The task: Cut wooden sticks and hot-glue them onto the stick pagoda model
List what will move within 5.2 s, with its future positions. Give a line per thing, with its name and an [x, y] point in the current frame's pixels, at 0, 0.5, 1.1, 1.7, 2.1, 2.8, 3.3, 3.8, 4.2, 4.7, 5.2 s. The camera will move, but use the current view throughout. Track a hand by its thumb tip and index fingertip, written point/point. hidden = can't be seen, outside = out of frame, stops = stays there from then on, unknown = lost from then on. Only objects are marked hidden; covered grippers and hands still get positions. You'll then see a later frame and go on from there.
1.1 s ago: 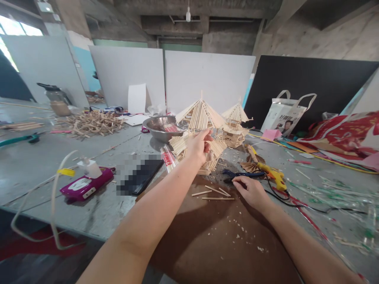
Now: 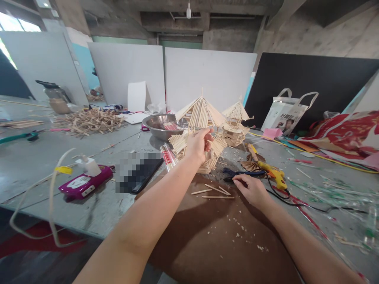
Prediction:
short wooden stick: [210, 130] [235, 163] [235, 172] [226, 161] [223, 153] [208, 128] [208, 130] [207, 130] [207, 130] [208, 129] [223, 144]
blue ratchet cutter: [238, 174] [238, 174] [238, 174] [248, 166] [253, 160] [252, 164] [255, 164] stops
left hand: [209, 128]/[213, 132] [237, 169]/[233, 181] [230, 177]/[230, 185] [223, 168]/[224, 175] [219, 160]/[221, 166] [211, 132]/[213, 139] [210, 129]/[213, 136] [209, 128]/[212, 134] [208, 129]/[213, 132] [207, 130]/[212, 133] [220, 151]/[223, 159]
right hand: [237, 182]/[232, 182] [244, 171]/[239, 168] [242, 175]/[242, 171] [248, 174]/[253, 174] [250, 174]/[255, 174] [246, 177]/[248, 174] [250, 180]/[248, 174] [249, 180]/[252, 177] stops

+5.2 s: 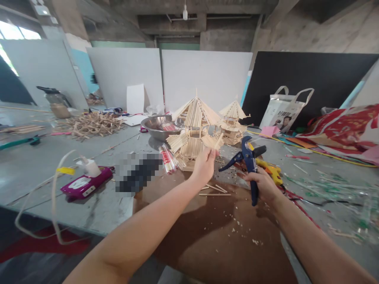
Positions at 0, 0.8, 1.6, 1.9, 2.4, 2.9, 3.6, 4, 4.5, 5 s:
short wooden stick: [217, 142] [233, 157] [229, 158] [230, 158] [229, 158] [227, 157] [227, 161] stops
blue ratchet cutter: [248, 159] hidden [232, 169] [232, 169] [231, 169] [232, 170] [232, 171] [232, 172] [233, 172] [237, 175]
left hand: [215, 149]/[218, 157] [227, 164]/[230, 172] [226, 164]/[223, 173] [225, 166]/[221, 175] [225, 165]/[221, 177] [225, 165]/[222, 173] [222, 173]/[220, 177] [222, 172]/[221, 174] [224, 171]/[221, 175] [216, 168]/[221, 163]

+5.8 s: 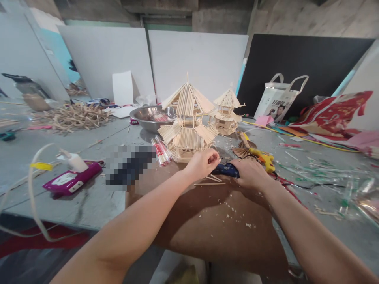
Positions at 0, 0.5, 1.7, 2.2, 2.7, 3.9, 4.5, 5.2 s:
short wooden stick: [216, 156] [220, 146] [198, 121] [195, 119] [195, 120] [193, 116] [194, 115] [229, 147]
blue ratchet cutter: [226, 170] [239, 152] [238, 154] [237, 154] [236, 155] [236, 154] [236, 154] [245, 152]
left hand: [219, 161]/[218, 162] [213, 147]/[210, 148] [198, 124]/[200, 131] [195, 116]/[198, 122] [194, 118]/[199, 120] [193, 120]/[197, 116] [193, 122]/[197, 119] [228, 156]/[225, 155]
right hand: [234, 175]/[232, 168] [240, 165]/[237, 151] [235, 165]/[233, 158] [235, 166]/[232, 158] [235, 167]/[232, 158] [235, 167]/[231, 158] [235, 167]/[232, 159] [231, 160]/[233, 157]

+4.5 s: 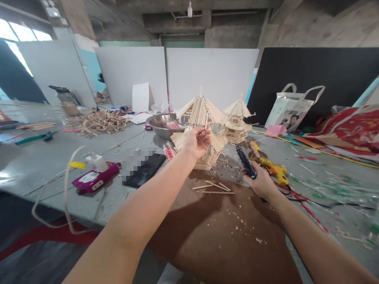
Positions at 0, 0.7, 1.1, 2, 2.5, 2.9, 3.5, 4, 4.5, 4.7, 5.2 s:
short wooden stick: [206, 124] [240, 156] [241, 160] [238, 163] [235, 166] [234, 165] [232, 163] [227, 159] [227, 162] hidden hidden
blue ratchet cutter: [246, 163] [257, 161] [255, 162] [252, 162] [243, 164] [242, 164] [251, 160] [239, 167] stops
left hand: [205, 131]/[209, 128] [239, 165]/[236, 163] [242, 170]/[233, 166] [238, 172]/[236, 166] [233, 175]/[239, 175] [233, 177]/[230, 175] [231, 165]/[226, 173] [230, 161]/[226, 170] [231, 166]/[229, 173] stops
right hand: [246, 176]/[242, 167] [242, 168]/[243, 166] [240, 170]/[241, 168] [239, 174]/[240, 173] [238, 176]/[240, 167] [238, 177]/[241, 167] [243, 171]/[244, 161] [241, 178]/[238, 164] stops

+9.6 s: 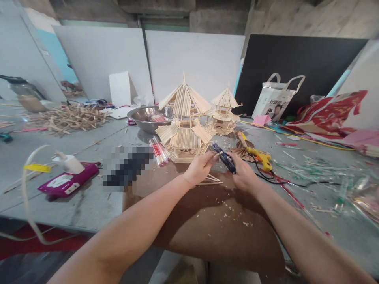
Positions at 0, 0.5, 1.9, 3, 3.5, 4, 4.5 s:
short wooden stick: [216, 154] [213, 156] hidden [190, 121] [194, 120] [192, 116] [193, 115]
left hand: [216, 158]/[217, 163] [220, 158]/[218, 166] [218, 155]/[215, 164] [194, 120]/[193, 124] [195, 118]/[196, 121] [192, 114]/[194, 116] [193, 112]/[195, 114]
right hand: [227, 172]/[223, 156] [230, 171]/[225, 158] [229, 168]/[229, 164] stops

